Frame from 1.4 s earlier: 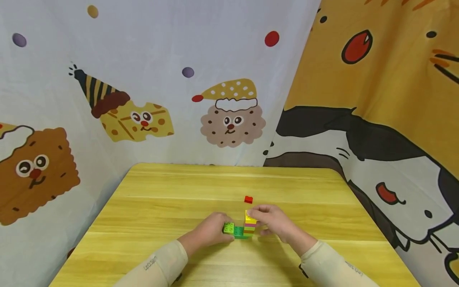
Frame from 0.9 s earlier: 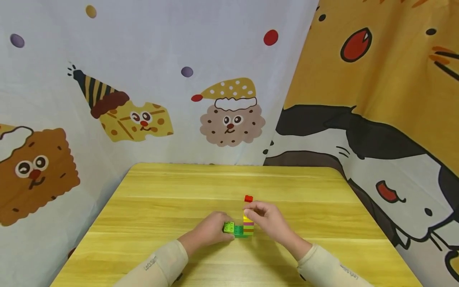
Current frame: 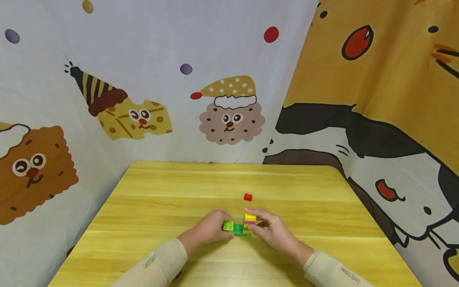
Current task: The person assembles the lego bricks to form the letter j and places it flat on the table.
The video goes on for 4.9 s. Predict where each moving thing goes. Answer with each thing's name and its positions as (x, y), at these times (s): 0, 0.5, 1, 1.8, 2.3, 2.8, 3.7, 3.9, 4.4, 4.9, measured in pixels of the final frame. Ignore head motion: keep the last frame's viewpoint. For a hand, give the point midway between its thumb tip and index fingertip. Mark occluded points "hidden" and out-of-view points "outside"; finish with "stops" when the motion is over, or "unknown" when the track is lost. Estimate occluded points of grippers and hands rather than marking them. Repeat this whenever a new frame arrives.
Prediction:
right hand: (248, 219) (248, 220) (248, 211) (253, 208) (252, 209) (251, 210) (251, 212) (251, 211) (250, 207) (252, 202)

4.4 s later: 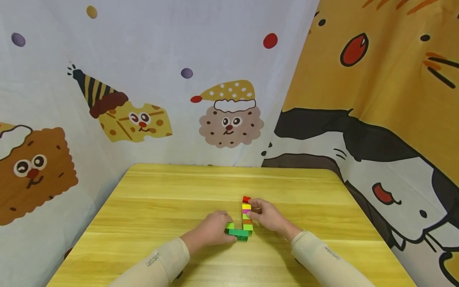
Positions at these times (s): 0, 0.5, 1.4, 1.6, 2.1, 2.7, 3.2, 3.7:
left hand: (235, 235) (235, 230) (213, 216) stops
right hand: (248, 209) (251, 204) (252, 196) (250, 197) (247, 199) stops

